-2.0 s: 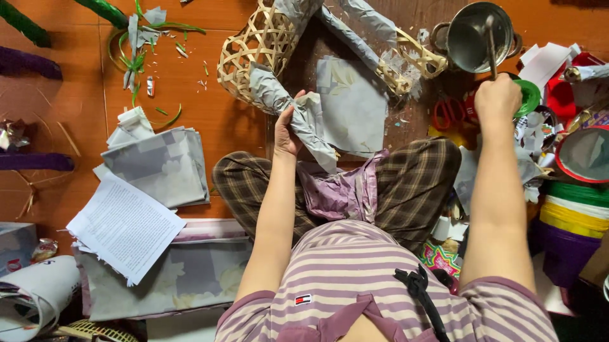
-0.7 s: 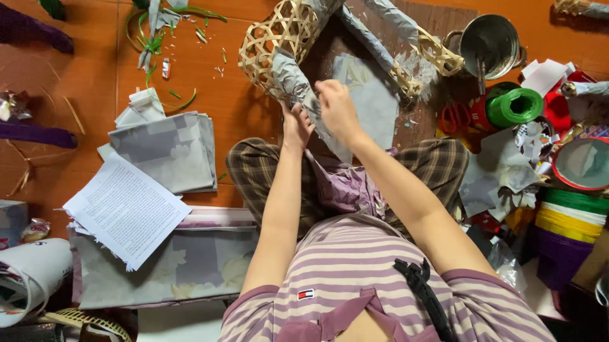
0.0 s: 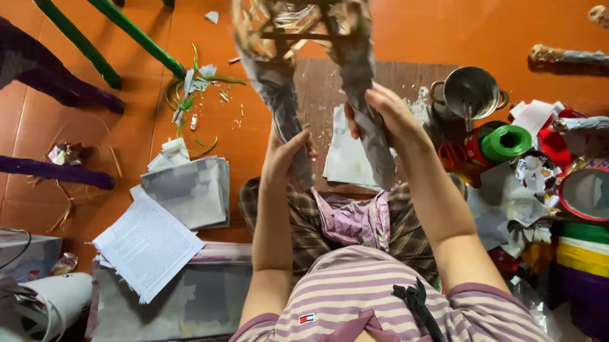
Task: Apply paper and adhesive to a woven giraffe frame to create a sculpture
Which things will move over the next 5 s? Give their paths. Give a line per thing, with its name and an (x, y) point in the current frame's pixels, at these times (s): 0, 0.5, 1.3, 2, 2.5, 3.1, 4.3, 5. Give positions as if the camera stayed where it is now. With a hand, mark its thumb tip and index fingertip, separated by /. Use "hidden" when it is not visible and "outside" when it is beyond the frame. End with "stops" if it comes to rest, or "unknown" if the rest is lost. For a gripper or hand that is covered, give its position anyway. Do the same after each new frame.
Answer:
woven bamboo giraffe frame: (303, 19) (329, 44) (327, 86) (326, 55) (331, 33) (341, 34) (410, 59) (410, 59)
left hand: (304, 132)/(297, 116) (316, 129)/(304, 115) (313, 147)/(297, 129) (315, 142)/(304, 129) (322, 138)/(311, 126) (332, 138)/(319, 124) (290, 171)/(279, 154) (211, 219)/(202, 219)
right hand: (363, 90)/(348, 91) (380, 98)/(352, 123) (377, 172)/(378, 139) (371, 177)/(375, 150) (376, 174)/(384, 147) (378, 157)/(405, 136) (355, 128)/(362, 122) (362, 182)/(362, 189)

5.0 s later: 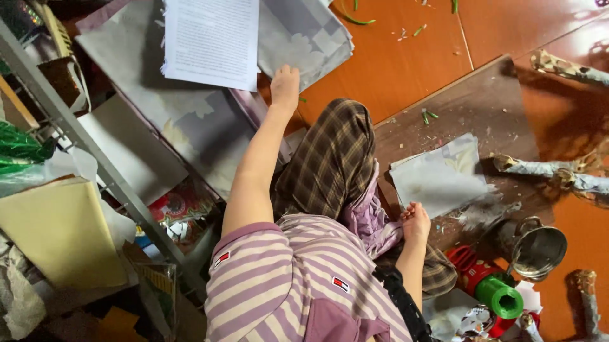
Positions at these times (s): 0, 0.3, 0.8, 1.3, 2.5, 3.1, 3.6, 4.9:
glue applicator tongs: (514, 261) (514, 261) (514, 261) (514, 261) (514, 261) (538, 247) (503, 229) (452, 156)
long grey patterned paper sheet: (171, 105) (171, 105) (176, 106) (180, 103) (432, 149) (426, 144) (427, 136) (431, 137)
left hand: (298, 83)/(293, 74) (290, 89)/(287, 85) (247, 150)/(226, 130) (221, 140)/(225, 139) (398, 117)/(402, 94) (401, 113)/(402, 102) (404, 95)/(408, 89) (394, 98)/(399, 91)
right hand: (420, 199)/(414, 202) (419, 198)/(412, 199) (413, 189)/(407, 189) (415, 194)/(411, 193) (474, 207)/(483, 219) (536, 263)/(535, 262) (493, 252)/(490, 249) (433, 200)/(450, 187)

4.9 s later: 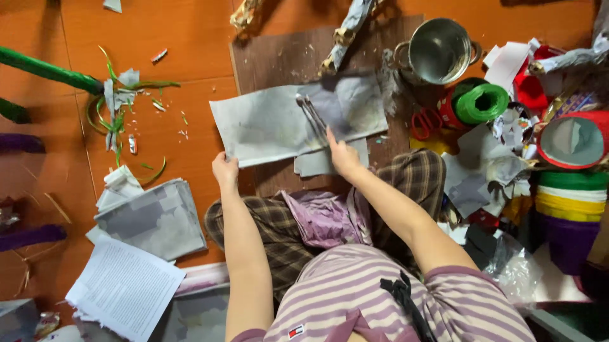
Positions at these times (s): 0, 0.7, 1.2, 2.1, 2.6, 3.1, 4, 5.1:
glue applicator tongs: (313, 118) (381, 133) (427, 75) (240, 127) (247, 157) (241, 173) (260, 143) (317, 132)
left hand: (236, 162)/(232, 155) (236, 157)/(232, 149) (234, 154)/(229, 151) (239, 163)/(236, 155) (228, 153)/(233, 154) (225, 155)/(228, 156) (242, 167)/(235, 160) (234, 162)/(225, 157)
right hand: (342, 155)/(333, 136) (372, 150)/(367, 147) (438, 84)/(439, 85) (276, 147)/(253, 137) (273, 177)/(256, 163) (267, 197)/(259, 183) (286, 170)/(276, 153) (350, 155)/(336, 142)

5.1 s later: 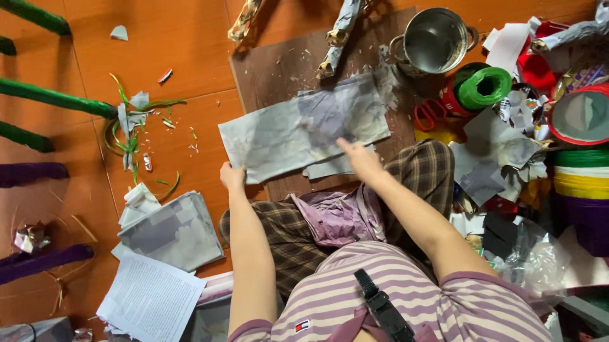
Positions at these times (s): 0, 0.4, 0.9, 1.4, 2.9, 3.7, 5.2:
woven bamboo giraffe frame: (341, 24) (341, 24) (341, 24) outside (326, 146) (328, 119) (328, 119)
glue applicator tongs: (322, 131) (428, 56) (440, 65) stops
long grey patterned paper sheet: (304, 128) (305, 128) (305, 128) (305, 128) (305, 128) (303, 131) (380, 127)
left hand: (244, 168)/(236, 163) (231, 169)/(219, 159) (324, 54)/(315, 37) (345, 0)/outside (300, 174)/(296, 164) (244, 160)/(231, 153) (214, 165)/(232, 164)
right hand: (355, 150)/(341, 139) (438, 91)/(437, 81) (411, 125)/(408, 117) (397, 116)/(395, 113) (345, 168)/(340, 159) (380, 112)/(382, 106) (436, 124)/(425, 97)

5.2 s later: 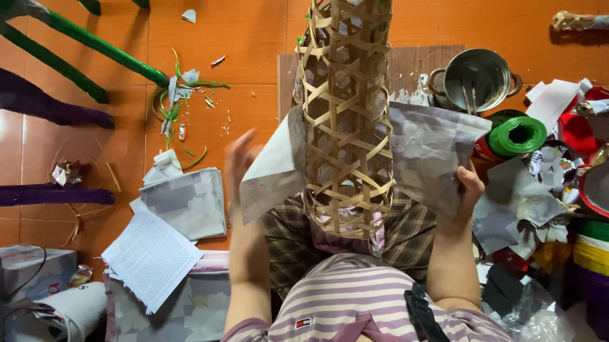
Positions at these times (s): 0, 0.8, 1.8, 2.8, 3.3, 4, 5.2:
woven bamboo giraffe frame: (347, 123) (347, 123) (345, 121) (340, 154) (331, 146) (327, 132) (270, 62)
long grey patterned paper sheet: (400, 157) (388, 160) (341, 152) (343, 159) (333, 165) (339, 152) (282, 48)
left hand: (233, 153)/(250, 157) (259, 67)/(274, 62) (321, 181)/(329, 156) (333, 189)/(337, 159) (338, 156)/(288, 107) (330, 136)/(284, 95) (220, 86)/(201, 80)
right hand: (456, 167)/(451, 139) (387, 109)/(392, 106) (376, 209)/(363, 152) (344, 206)/(342, 161) (330, 205)/(328, 172) (385, 179)/(388, 174) (311, 187)/(332, 171)

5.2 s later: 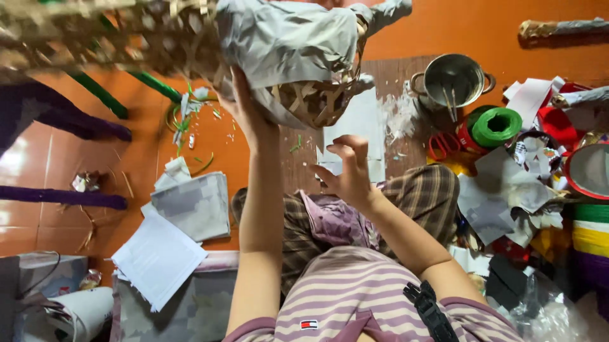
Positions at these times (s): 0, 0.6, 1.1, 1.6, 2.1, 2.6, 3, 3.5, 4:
woven bamboo giraffe frame: (276, 57) (279, 68) (275, 67) (272, 67) (283, 72) (329, 77) (364, 53) (370, 104) (368, 113)
long grey patterned paper sheet: (285, 46) (287, 53) (280, 54) (267, 54) (286, 56) (349, 75) (394, 56) (422, 110) (420, 121)
left hand: (234, 70)/(219, 75) (242, 80)/(241, 100) (235, 80)/(241, 104) (231, 94)/(250, 87) (240, 83)/(246, 93) (288, 97)/(260, 98) (288, 131)/(250, 111) (314, 160)/(298, 151) (316, 158)/(298, 136)
right hand: (313, 162)/(330, 146) (335, 125)/(336, 128) (329, 163)/(327, 158) (323, 138)/(339, 117) (358, 124)/(372, 106) (356, 114)/(363, 101) (368, 140)/(375, 137) (381, 155)/(385, 156) (387, 160)/(394, 151)

